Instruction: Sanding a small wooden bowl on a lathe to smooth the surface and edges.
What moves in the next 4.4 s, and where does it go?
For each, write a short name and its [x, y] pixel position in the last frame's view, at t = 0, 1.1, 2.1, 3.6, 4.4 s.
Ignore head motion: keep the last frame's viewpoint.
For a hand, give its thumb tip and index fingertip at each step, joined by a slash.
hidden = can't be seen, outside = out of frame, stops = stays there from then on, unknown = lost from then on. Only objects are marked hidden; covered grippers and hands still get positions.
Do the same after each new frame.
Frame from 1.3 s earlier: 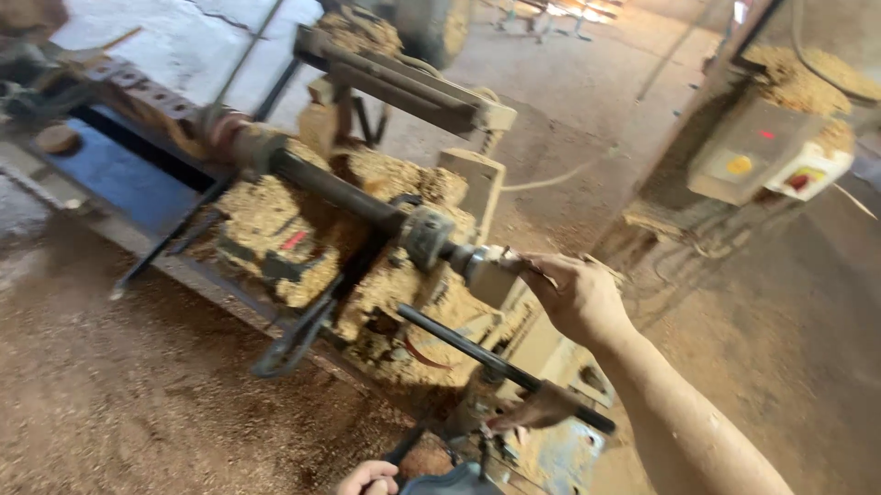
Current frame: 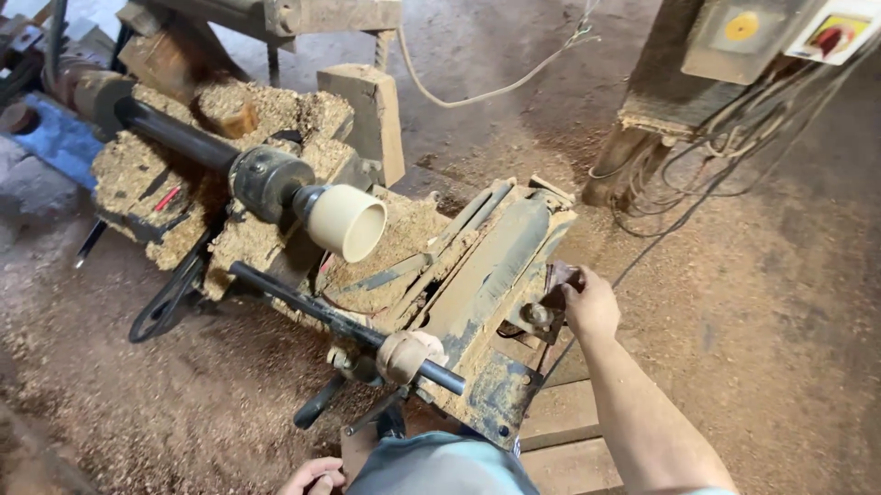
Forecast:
purple sandpaper piece: [557, 282] [514, 304] stops
small grey-green polishing wad: hidden [430, 261] [271, 196] [290, 210] [250, 205]
right hand: [569, 286]/[573, 271] [417, 269]/[447, 244] [272, 203]/[268, 176] [298, 212]/[279, 192] [252, 205]/[238, 186]

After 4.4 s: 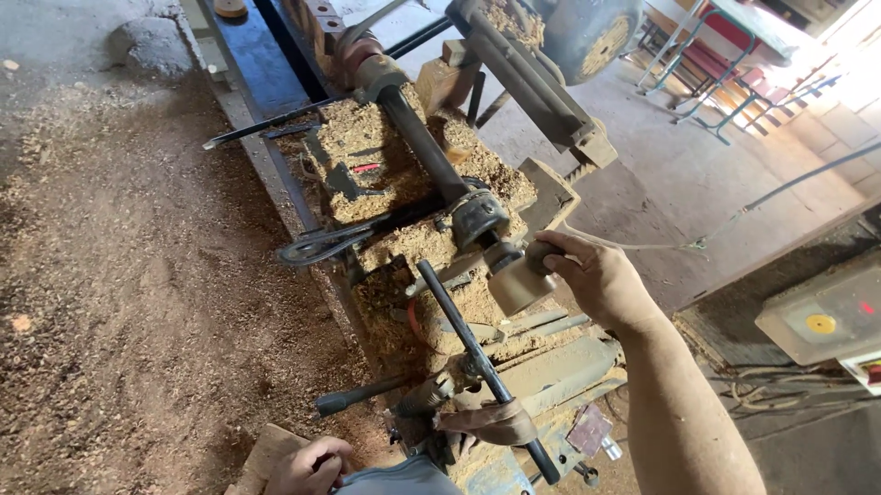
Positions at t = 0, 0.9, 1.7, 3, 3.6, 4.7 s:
small grey-green polishing wad: [541, 256] [519, 249] [558, 271] [570, 297] [565, 269] [536, 250]
left hand: [335, 457]/[352, 457] [328, 452]/[344, 447] [346, 443]/[359, 447] [353, 449]/[364, 446] [351, 444]/[361, 446] [349, 443]/[361, 445]
right hand: [549, 259]/[538, 237] [525, 249]/[511, 233] [566, 278]/[558, 255] [555, 305]/[586, 294] [571, 275]/[569, 249] [539, 253]/[530, 234]

